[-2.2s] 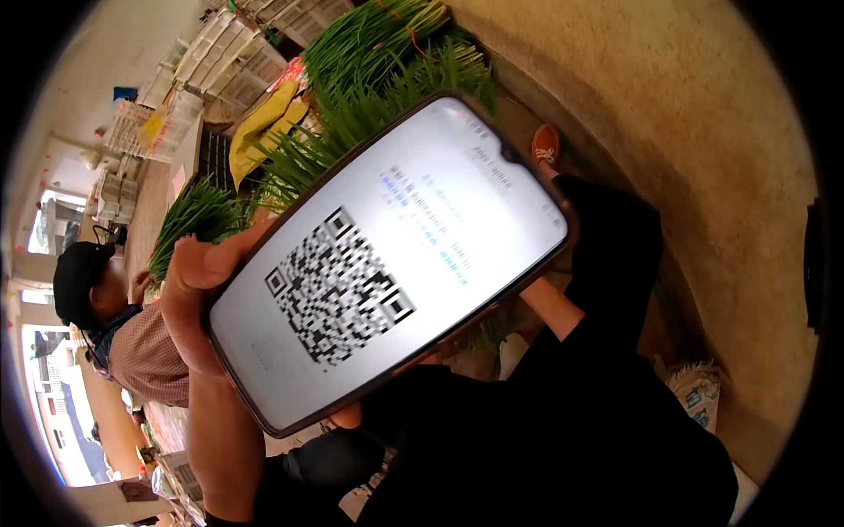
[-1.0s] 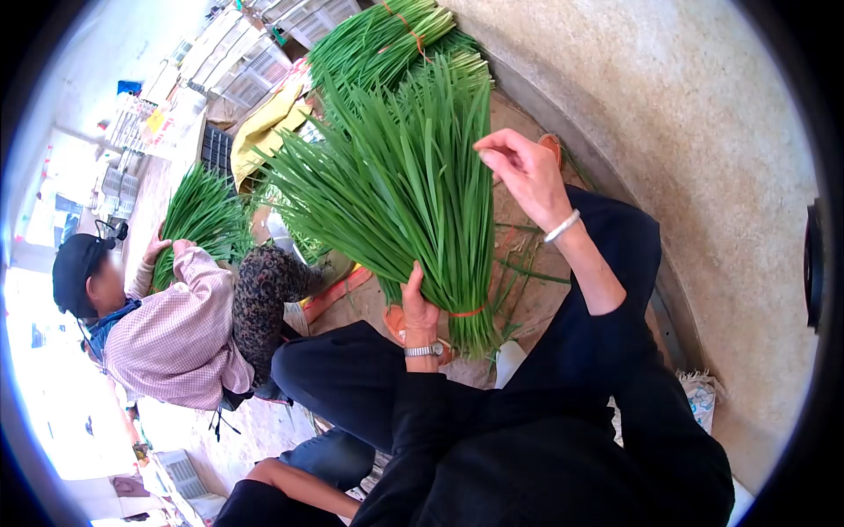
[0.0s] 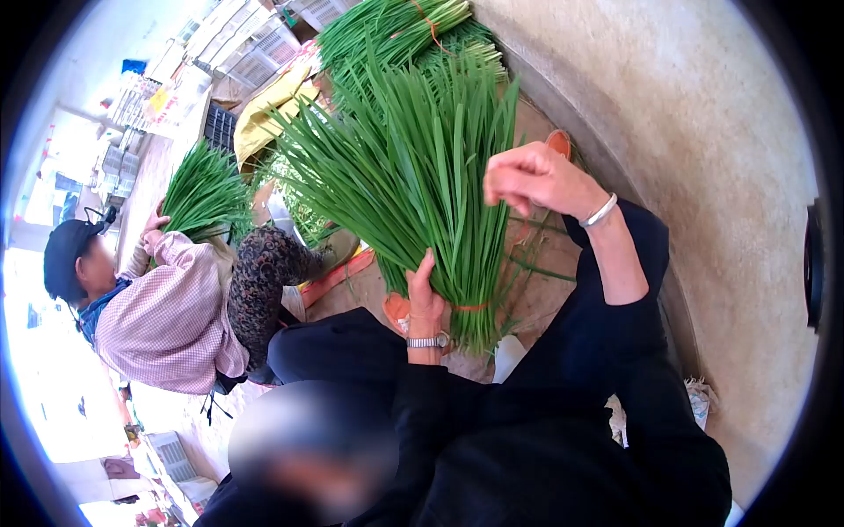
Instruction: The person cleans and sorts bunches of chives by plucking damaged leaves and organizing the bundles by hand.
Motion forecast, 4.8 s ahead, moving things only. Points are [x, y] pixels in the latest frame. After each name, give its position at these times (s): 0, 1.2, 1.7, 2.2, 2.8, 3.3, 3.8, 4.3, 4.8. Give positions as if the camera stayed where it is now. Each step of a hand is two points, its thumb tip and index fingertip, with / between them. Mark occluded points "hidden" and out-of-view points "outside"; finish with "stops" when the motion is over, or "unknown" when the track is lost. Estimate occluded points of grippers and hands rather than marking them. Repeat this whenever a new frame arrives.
chive bunch tied with red band: [433, 191] [429, 192] [437, 184] [435, 193] [414, 186] [475, 208] [435, 199] [438, 195] [440, 188]
left hand: [430, 254]/[428, 236] [431, 253]/[426, 235] [438, 256]/[427, 236] [427, 253]/[425, 235] [419, 226]/[416, 216] [450, 253]/[449, 269] [405, 213]/[418, 199] [420, 223]/[415, 208] [433, 229]/[422, 209]
right hand: [493, 172]/[497, 197] [459, 172]/[461, 178] [458, 223]/[441, 198] [472, 202]/[464, 184] [481, 254]/[495, 190] [499, 247]/[490, 234] [499, 274]/[476, 253] [482, 258]/[479, 237] [486, 255]/[484, 240]

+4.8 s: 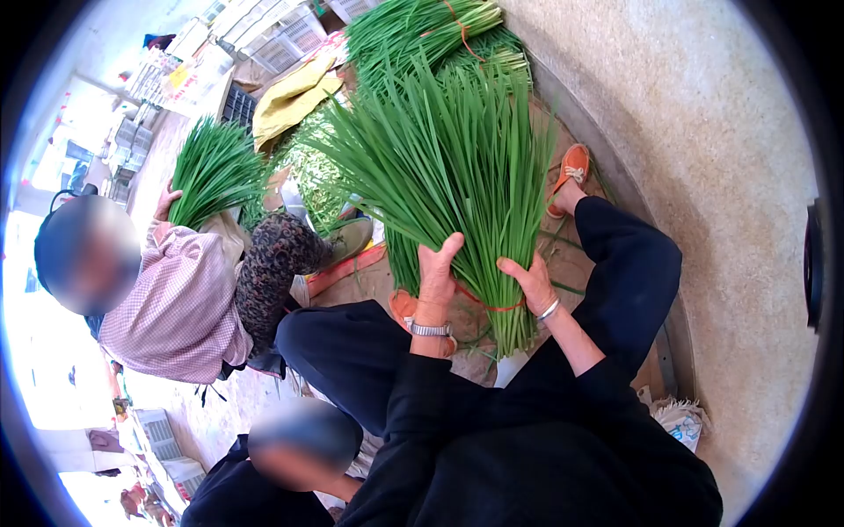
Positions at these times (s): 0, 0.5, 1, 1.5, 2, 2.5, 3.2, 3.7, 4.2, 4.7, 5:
chive bunch tied with red band: [464, 191] [463, 195] [450, 195] [452, 200] [451, 201] [440, 191] [485, 221] [443, 196] [422, 226] [439, 270] [442, 258]
left hand: [455, 231]/[444, 210] [444, 226]/[439, 210] [443, 231]/[433, 215] [452, 237]/[444, 221] [455, 240]/[447, 224] [427, 198]/[424, 187] [361, 200]/[346, 176] [470, 259]/[418, 229] [431, 235]/[413, 216] [385, 238]/[397, 224] [422, 233]/[410, 228]
right hand: [503, 262]/[501, 247] [502, 262]/[500, 247] [532, 204]/[552, 177] [454, 143]/[454, 130] [473, 87]/[462, 89] [509, 232]/[514, 219] [501, 225]/[474, 234] [484, 191]/[447, 193] [470, 267]/[452, 283] [464, 281]/[455, 246] [455, 262]/[455, 242]

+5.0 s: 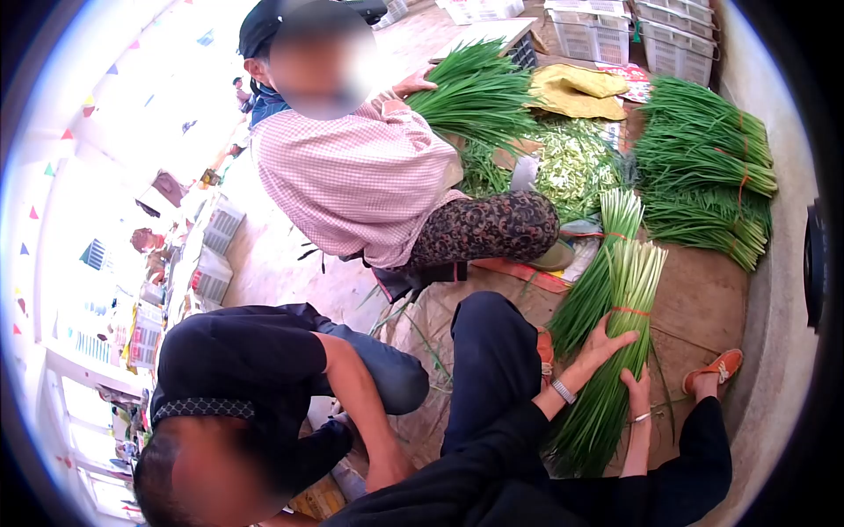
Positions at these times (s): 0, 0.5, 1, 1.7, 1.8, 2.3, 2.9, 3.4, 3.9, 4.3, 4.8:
chive bunch tied with red band: [616, 356] [613, 283] stops
left hand: [633, 333]/[619, 312] [620, 332]/[588, 305] [633, 356]/[624, 334] [639, 362]/[636, 353] [638, 361]/[635, 362] [639, 363]/[637, 365] [638, 370]/[637, 368] stops
right hand: [624, 370]/[631, 351] [626, 284]/[642, 259] [621, 359]/[626, 352] [688, 318]/[686, 310] [718, 306]/[716, 297] [760, 347]/[760, 339] [735, 390]/[733, 383] [717, 403]/[719, 388] [713, 396]/[713, 383] stops

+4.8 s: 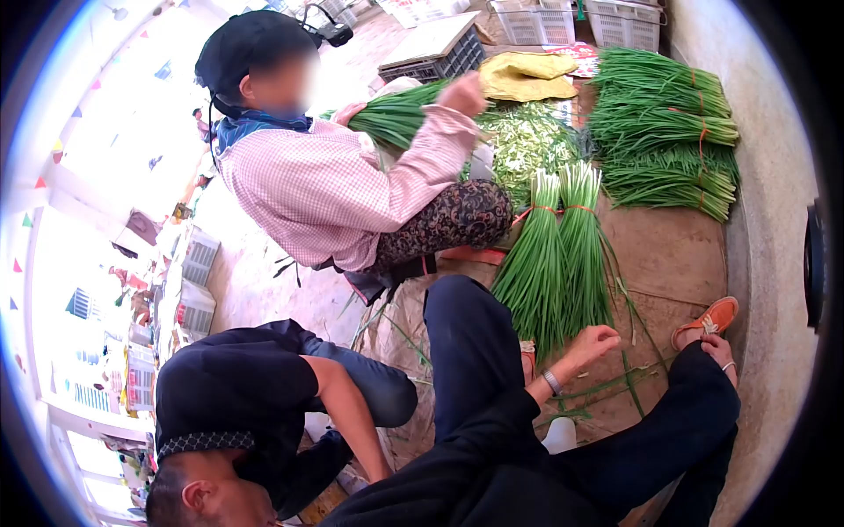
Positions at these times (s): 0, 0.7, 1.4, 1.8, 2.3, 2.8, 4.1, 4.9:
left hand: [617, 338]/[616, 336] [619, 339]/[617, 337] [617, 340]/[615, 338] [619, 340]/[618, 339] [618, 329]/[621, 324] [617, 327]/[621, 317] [633, 231]/[635, 234] [629, 239]/[629, 243]

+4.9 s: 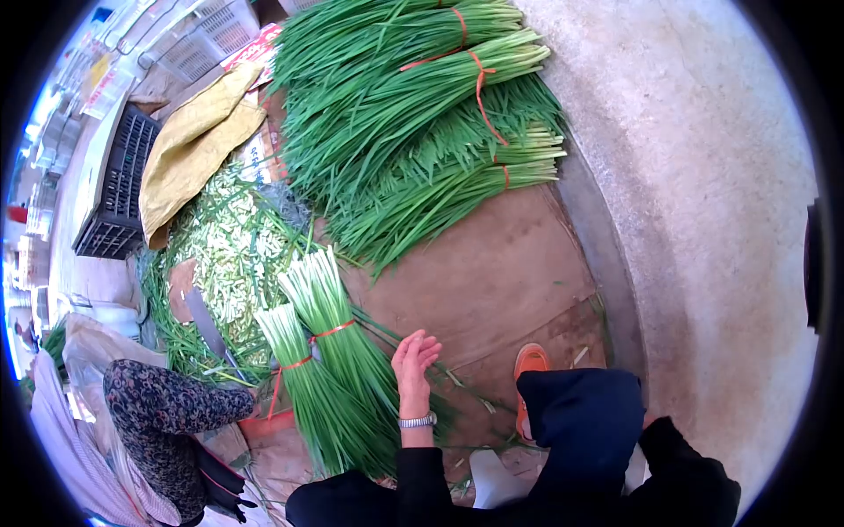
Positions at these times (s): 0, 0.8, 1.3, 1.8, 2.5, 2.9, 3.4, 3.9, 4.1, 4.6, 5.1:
chive bunch tied with red band: [422, 99] [410, 116] [389, 343] [331, 466] [380, 503] [367, 473] [384, 482] [439, 501] [471, 473] [447, 516] [393, 515]
left hand: [416, 337]/[420, 331] [430, 341]/[434, 335] [399, 383]/[409, 343] [390, 507]/[365, 478] [382, 526]/[374, 502] [371, 506]/[369, 479] [355, 503]/[360, 477] outside/[390, 500] [364, 513]/[372, 479] outside/[451, 492] outside/[376, 502]
right hand: [595, 396]/[599, 396] [464, 111]/[434, 76] [456, 387]/[436, 344] [403, 501]/[399, 447] [445, 510]/[427, 477] [465, 488]/[469, 428] [486, 502]/[478, 469] [467, 501]/[444, 459] [506, 460]/[451, 473] [478, 513]/[453, 495] outside

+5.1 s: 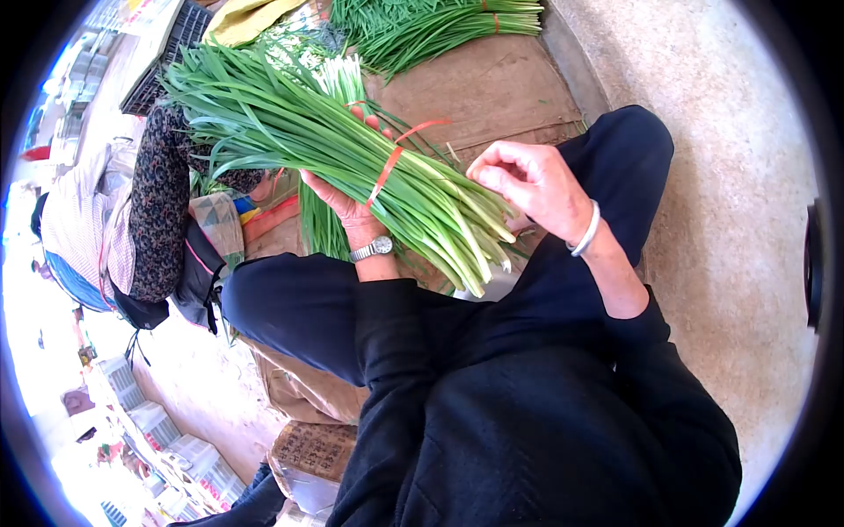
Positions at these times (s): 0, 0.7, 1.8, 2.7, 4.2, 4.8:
chive bunch tied with red band: [350, 152] [345, 148] [344, 140] [345, 141] [355, 133] [356, 142]
left hand: [296, 169]/[338, 111] [287, 164]/[333, 110] [285, 153]/[327, 104] [278, 156]/[323, 103] [291, 137]/[350, 93] [302, 136]/[355, 101]
right hand: [483, 178]/[481, 176] [476, 128]/[473, 153] [460, 163]/[456, 150] [451, 177]/[450, 164] [481, 137]/[480, 137] [446, 173]/[454, 164]

